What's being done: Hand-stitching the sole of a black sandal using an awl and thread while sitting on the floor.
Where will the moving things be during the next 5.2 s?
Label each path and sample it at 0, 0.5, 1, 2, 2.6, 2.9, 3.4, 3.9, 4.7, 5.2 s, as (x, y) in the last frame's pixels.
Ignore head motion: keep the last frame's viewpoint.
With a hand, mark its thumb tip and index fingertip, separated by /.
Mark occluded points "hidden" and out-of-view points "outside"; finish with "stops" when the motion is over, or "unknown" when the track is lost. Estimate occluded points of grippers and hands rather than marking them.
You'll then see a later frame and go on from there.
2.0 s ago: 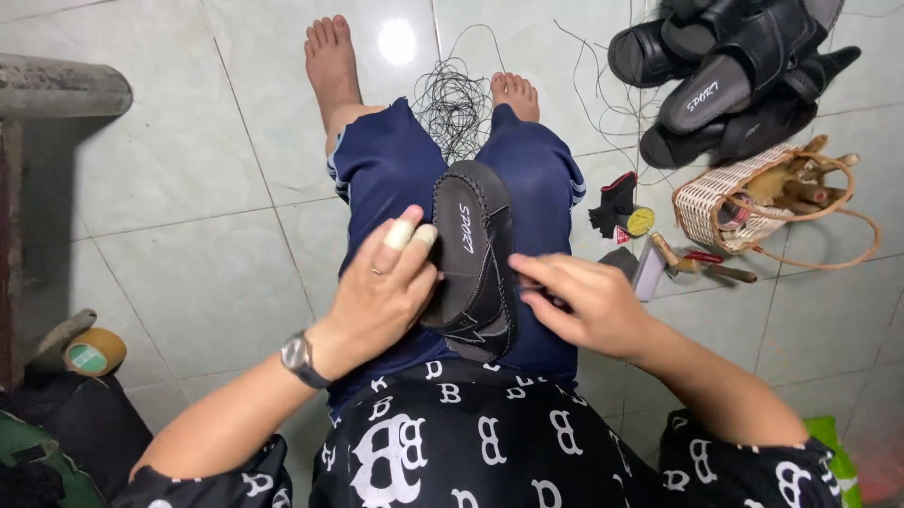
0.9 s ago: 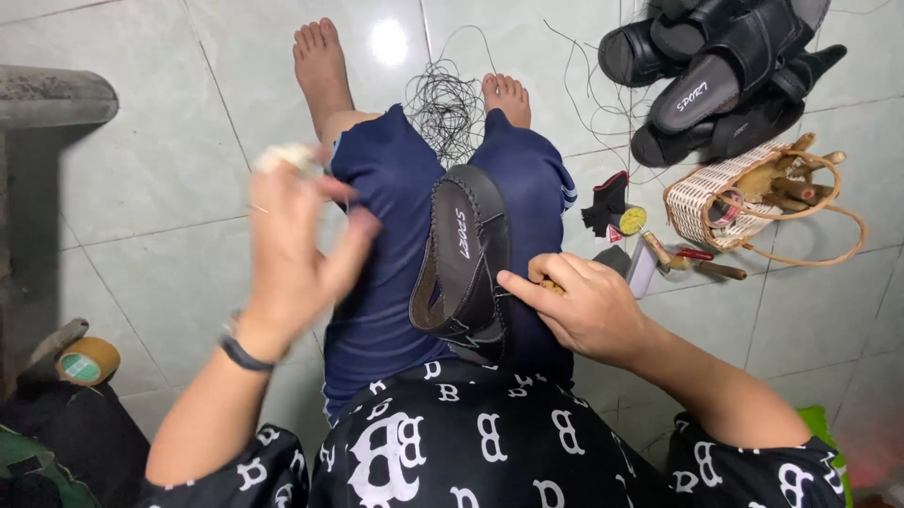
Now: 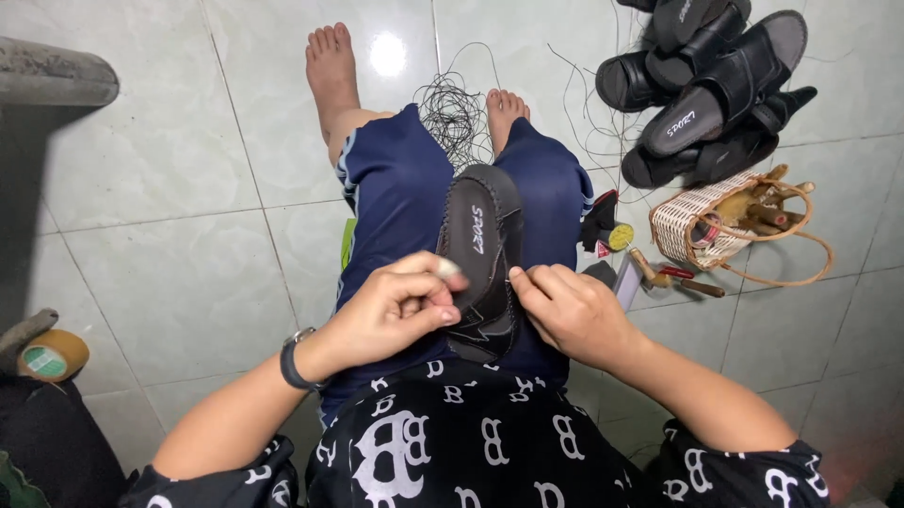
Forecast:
black SPORT slide sandal: (483, 262) (483, 263) (495, 262) (477, 262) (473, 262) (472, 260) (474, 256) (519, 255) (503, 261) (507, 262)
wooden-handled stitching awl: (544, 289) (564, 295) (566, 296) (555, 286) (547, 282) (547, 280) (539, 288) (583, 294) (559, 305) (557, 309)
black stitching thread: (459, 289) (488, 283) (532, 290) (421, 266) (396, 254) (394, 252) (396, 250) (384, 243) (376, 231) (386, 236)
left hand: (458, 312)/(455, 311) (478, 292)/(484, 271) (465, 278)/(484, 258) (388, 226)/(400, 258) (491, 317)/(481, 261) (493, 310)/(482, 261) (511, 309)/(512, 267) (513, 295)/(503, 272) (500, 329)/(505, 258) (508, 329)/(511, 261)
right hand: (521, 296)/(510, 269) (571, 293)/(527, 268) (545, 286)/(534, 274) (525, 279)/(494, 251) (537, 274)/(501, 262) (531, 277)/(503, 259) (521, 288)/(503, 263) (564, 296)/(560, 282) (545, 309)/(530, 293) (535, 312)/(528, 302)

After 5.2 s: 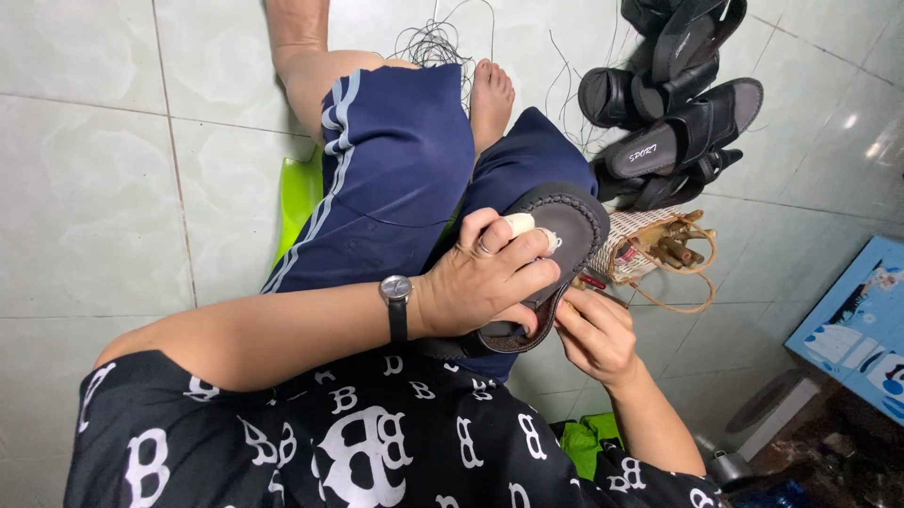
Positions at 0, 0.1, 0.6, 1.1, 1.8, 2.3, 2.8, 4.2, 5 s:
black SPORT slide sandal: (541, 265) (543, 264) (534, 257) (528, 261) (521, 261) (522, 261) (502, 260) stops
wooden-handled stitching awl: (576, 313) (578, 311) (579, 310) (616, 310) (615, 312) (597, 303) (738, 263) (587, 287) (577, 294)
black stitching thread: (417, 226) (415, 223) (556, 295) (554, 285) (567, 295) (557, 291) (453, 233) (447, 232) (514, 274)
left hand: (531, 330)/(548, 264) (530, 326)/(549, 263) (522, 308)/(544, 315) (507, 281)/(533, 247) (487, 265)/(505, 244) (495, 273)/(502, 256) (375, 225)/(396, 202) (531, 309)/(527, 275) (511, 284)/(513, 259)
right hand: (553, 315)/(548, 304) (554, 313)/(549, 301) (566, 302)/(556, 282) (617, 312)/(591, 276) (584, 305)/(587, 286) (579, 293)/(568, 284) (711, 231)/(707, 221) (573, 288)/(544, 262) (554, 287)/(549, 267)

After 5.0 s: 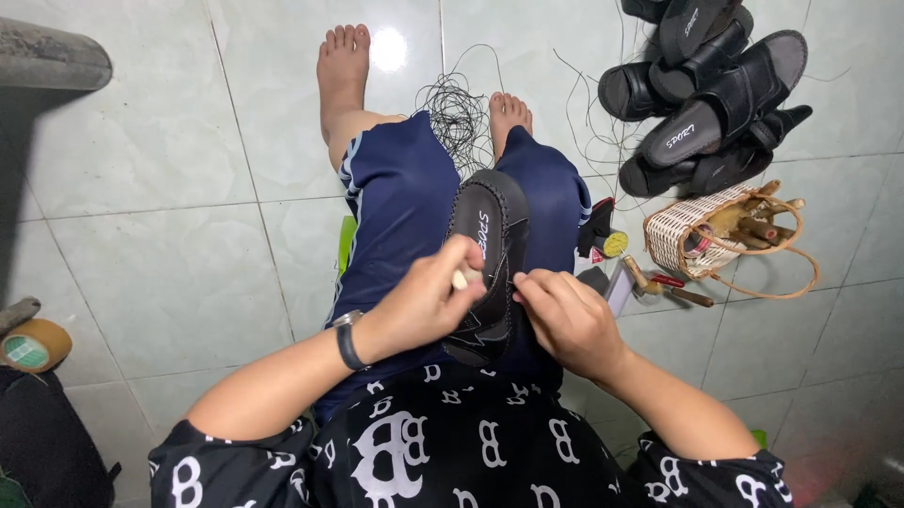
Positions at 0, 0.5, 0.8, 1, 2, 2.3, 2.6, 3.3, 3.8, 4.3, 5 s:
black SPORT slide sandal: (486, 265) (481, 268) (467, 264) (467, 264) (474, 262) (463, 261) (460, 255) (462, 234) (470, 236) (463, 240) (455, 242)
wooden-handled stitching awl: (545, 296) (539, 354) (612, 331) (784, 310) (550, 278) (537, 283) (517, 286) (538, 282) (541, 281) (536, 284) (593, 300)
black stitching thread: (483, 279) (504, 325) (411, 262) (383, 247) (388, 246) (383, 252) (376, 246) (349, 242) (356, 258) (476, 272) (515, 263)
left hand: (481, 290)/(481, 264) (451, 285)/(488, 265) (340, 252)/(368, 223) (259, 219)/(271, 177) (480, 322)/(457, 269) (483, 309)/(471, 274) (484, 300)/(480, 276) (447, 287)/(455, 277) (463, 298)/(468, 272) (466, 301)/(460, 297) (471, 280)/(478, 234)
right hand: (523, 290)/(513, 270) (529, 348)/(507, 343) (639, 330)/(643, 339) (848, 297)/(874, 304) (537, 287)/(505, 263) (523, 277)/(492, 257) (502, 284)/(489, 259) (520, 281)/(515, 259) (519, 273)/(513, 263) (513, 277)/(503, 256) (587, 302)/(549, 261)

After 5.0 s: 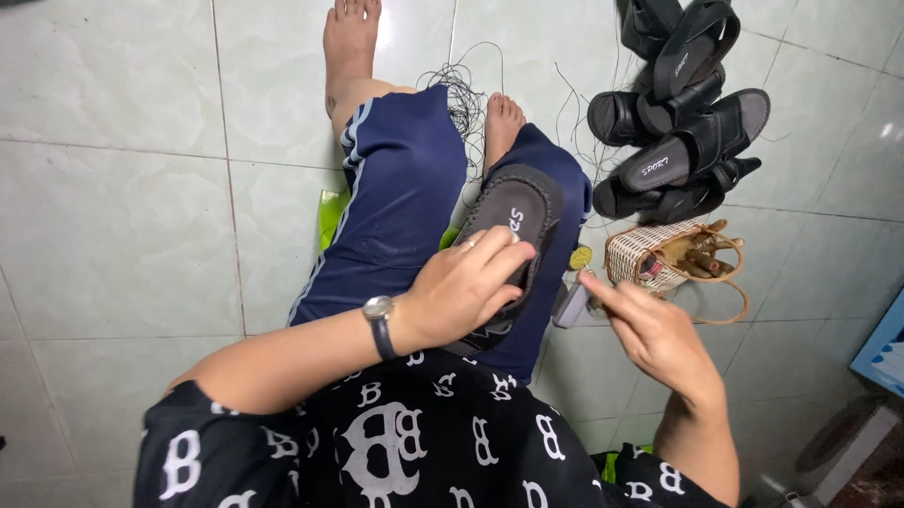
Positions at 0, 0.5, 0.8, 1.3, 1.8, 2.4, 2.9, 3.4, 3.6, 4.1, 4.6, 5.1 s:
black SPORT slide sandal: (506, 254) (506, 246) (508, 246) (499, 264) (533, 269) (523, 263) (519, 266) (506, 266) (508, 265) (510, 264) (512, 267) (519, 274)
wooden-handled stitching awl: (621, 310) (571, 311) (591, 317) (783, 290) (587, 298) (581, 285) (573, 292) (551, 283) (555, 281) (566, 283) (636, 296) (573, 302)
black stitching thread: (557, 275) (541, 293) (549, 298) (569, 275) (537, 279) (449, 244) (439, 255) (428, 250) (489, 266) (509, 272) (559, 282) (545, 291)
left hand: (520, 289)/(533, 247) (526, 261)/(539, 229) (517, 287)/(537, 231) (323, 142)/(339, 80) (542, 293)/(542, 314) (516, 317)/(503, 274) (527, 310)/(523, 285) (522, 301)/(515, 274) (509, 303)/(496, 274) (502, 289)/(505, 262) (497, 279)/(519, 269) (491, 285)/(513, 273)
right hand: (613, 312)/(582, 275) (545, 306)/(550, 290) (565, 319)/(564, 317) (761, 270)/(764, 257) (561, 278)/(547, 252) (567, 294)/(538, 271) (559, 299)/(534, 266) (543, 282)/(513, 248) (543, 279)/(524, 245) (550, 289)/(537, 269) (632, 309)/(591, 279) (552, 294)/(546, 286)

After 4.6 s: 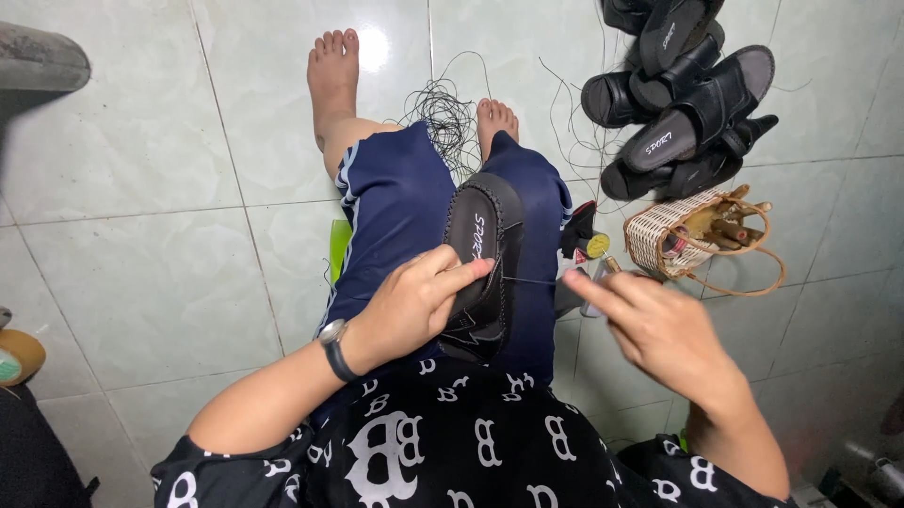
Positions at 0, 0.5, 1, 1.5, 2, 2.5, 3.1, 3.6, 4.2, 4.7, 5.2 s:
black SPORT slide sandal: (480, 267) (490, 272) (482, 270) (490, 275) (482, 278) (465, 283) (462, 284) (459, 271) (471, 269) (484, 274) (481, 286)
wooden-handled stitching awl: (616, 294) (554, 299) (713, 302) (553, 299) (553, 290) (536, 300) (540, 313) (525, 311) (552, 294) (540, 335) (673, 274)
black stitching thread: (533, 281) (522, 289) (416, 255) (468, 288) (406, 257) (392, 268) (346, 257) (352, 249) (485, 270) (509, 318) (439, 272)
left hand: (466, 278)/(489, 268) (461, 285)/(485, 272) (367, 245)/(384, 195) (471, 286)/(473, 306) (486, 327)/(467, 270) (489, 325)/(482, 271) (462, 309)/(468, 259) (465, 305)/(442, 292) (468, 284)/(479, 253) (467, 282)/(495, 260) (388, 270)/(415, 255)
right hand: (613, 308)/(567, 277) (532, 292)/(526, 283) (710, 285)/(746, 249) (530, 277)/(504, 257) (538, 296)/(509, 273) (519, 298)/(496, 276) (525, 306)/(515, 289) (513, 300)/(501, 280) (541, 298)/(511, 266) (524, 332)/(505, 326) (647, 265)/(642, 257)

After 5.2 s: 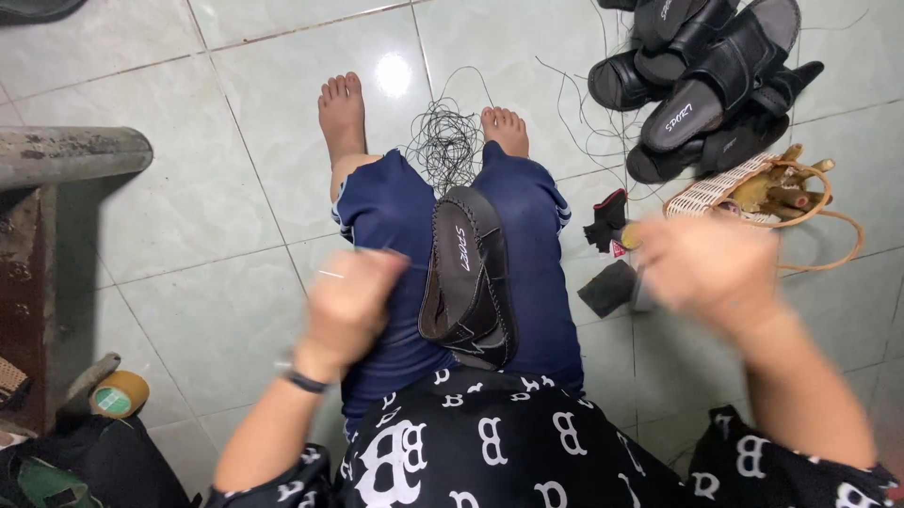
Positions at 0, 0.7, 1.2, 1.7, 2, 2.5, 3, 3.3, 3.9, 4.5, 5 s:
black SPORT slide sandal: (468, 278) (473, 280) (463, 275) (457, 265) (464, 261) (466, 260) (466, 256) (453, 247) (468, 261) stops
wooden-handled stitching awl: (678, 254) (540, 300) (541, 274) (516, 271) (517, 276) (650, 269) (536, 272) (505, 273) (542, 281) (551, 309) (565, 280)
black stitching thread: (421, 268) (456, 295) (381, 258) (374, 259) (450, 267) (526, 244) (473, 262) (457, 263) (476, 266) (507, 300) (514, 265)
left hand: (369, 269)/(397, 251) (457, 283)/(464, 303) (459, 290)/(456, 240) (479, 284)/(455, 232) (453, 302)/(440, 302) (453, 280)/(457, 242) (461, 282)/(454, 241) (462, 285)/(454, 247) (465, 282)/(463, 244) (447, 271)/(468, 255) (448, 273)/(463, 262)
right hand: (649, 244)/(642, 236) (515, 275)/(485, 250) (530, 285)/(495, 262) (503, 276)/(483, 251) (500, 277)/(491, 260) (622, 266)/(578, 225) (525, 271)/(488, 248) (492, 266)/(477, 239) (526, 279)/(500, 257) (512, 321)/(512, 309) (545, 269)/(520, 257)

